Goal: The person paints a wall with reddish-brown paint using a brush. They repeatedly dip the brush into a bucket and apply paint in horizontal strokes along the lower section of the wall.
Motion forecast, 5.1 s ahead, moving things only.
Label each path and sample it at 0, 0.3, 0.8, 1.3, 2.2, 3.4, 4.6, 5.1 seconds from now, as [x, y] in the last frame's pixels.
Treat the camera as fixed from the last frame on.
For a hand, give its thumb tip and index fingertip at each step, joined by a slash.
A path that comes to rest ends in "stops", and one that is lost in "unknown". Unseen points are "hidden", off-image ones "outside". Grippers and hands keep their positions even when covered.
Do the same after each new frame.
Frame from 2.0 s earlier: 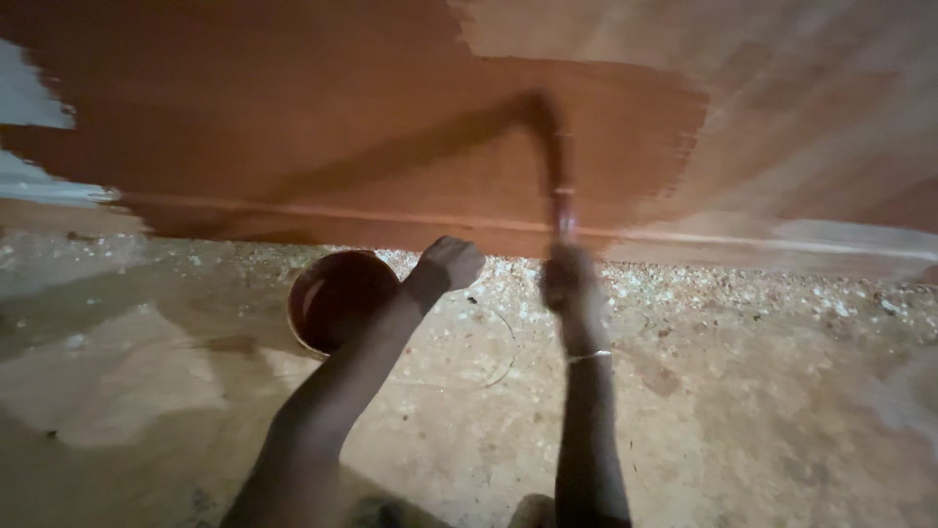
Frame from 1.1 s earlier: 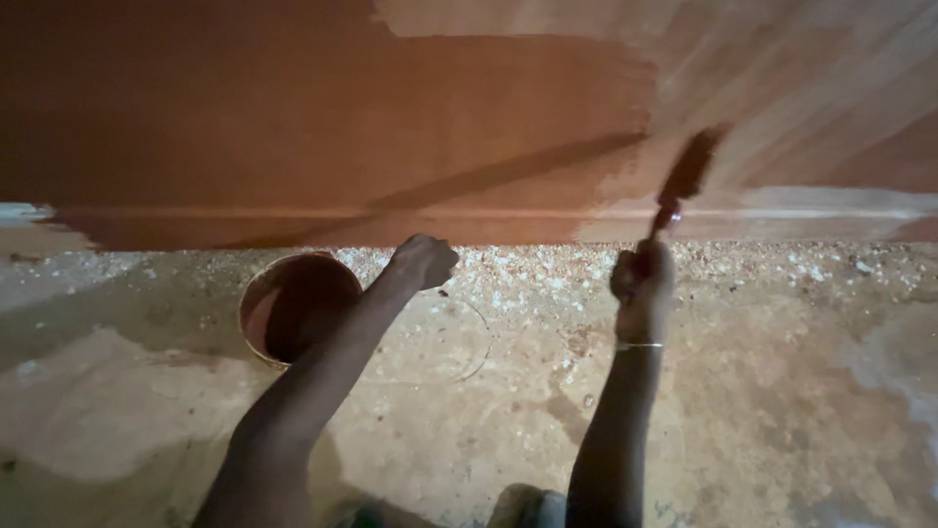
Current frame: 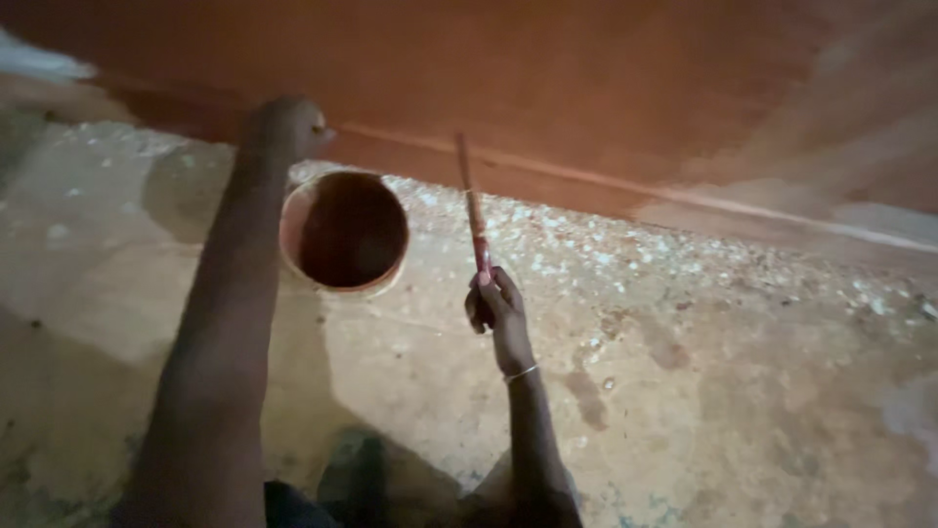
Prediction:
paint brush: [476, 227] [418, 246] [392, 255] [396, 250] [474, 204] [736, 182] [609, 227] [637, 262]
left hand: [331, 139]/[318, 133] [268, 168]/[258, 174] [354, 177]/[334, 175] [369, 169]/[342, 176] [355, 161]/[334, 145] outside outside outside
right hand: [488, 278]/[479, 290] [466, 273]/[470, 268] [411, 262]/[424, 242] [404, 260]/[418, 247] [536, 219]/[537, 197] [739, 218]/[723, 207] [636, 264]/[617, 272] [651, 298]/[621, 301]

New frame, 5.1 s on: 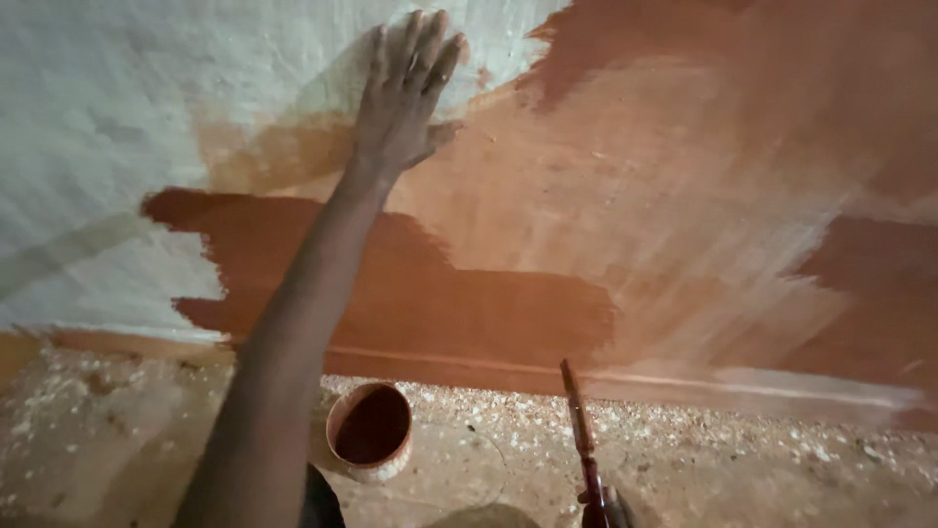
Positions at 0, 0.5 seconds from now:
paint brush: [583, 443] [528, 444]
left hand: [461, 127]/[454, 37] [452, 153]/[449, 62]
right hand: [598, 475]/[577, 479] [546, 490]/[521, 495]

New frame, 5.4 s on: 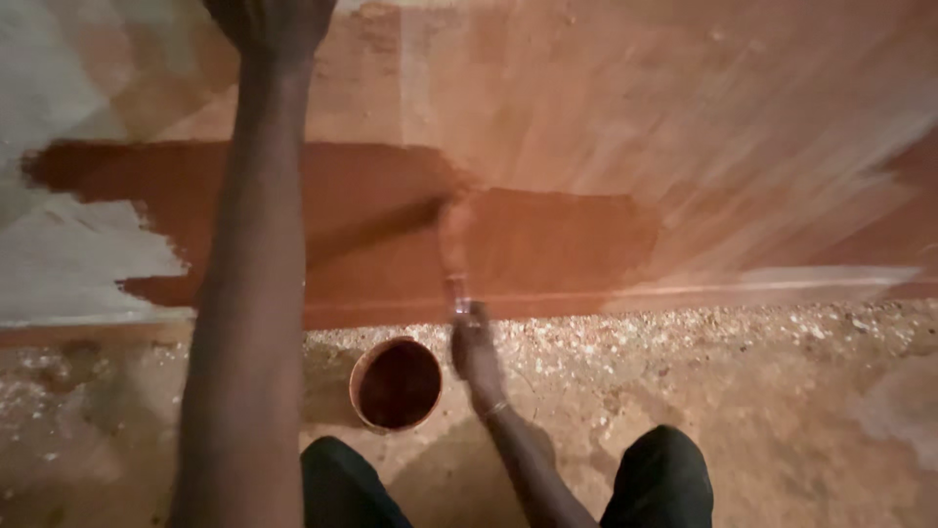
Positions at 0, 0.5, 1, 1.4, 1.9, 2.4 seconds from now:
paint brush: [457, 282] [532, 279] [535, 274] [402, 282] [378, 281] [382, 277]
right hand: [464, 318]/[472, 311] [515, 306]/[507, 309] [509, 306]/[500, 307] [419, 329]/[422, 319] [392, 318]/[394, 314] [398, 312]/[395, 301]

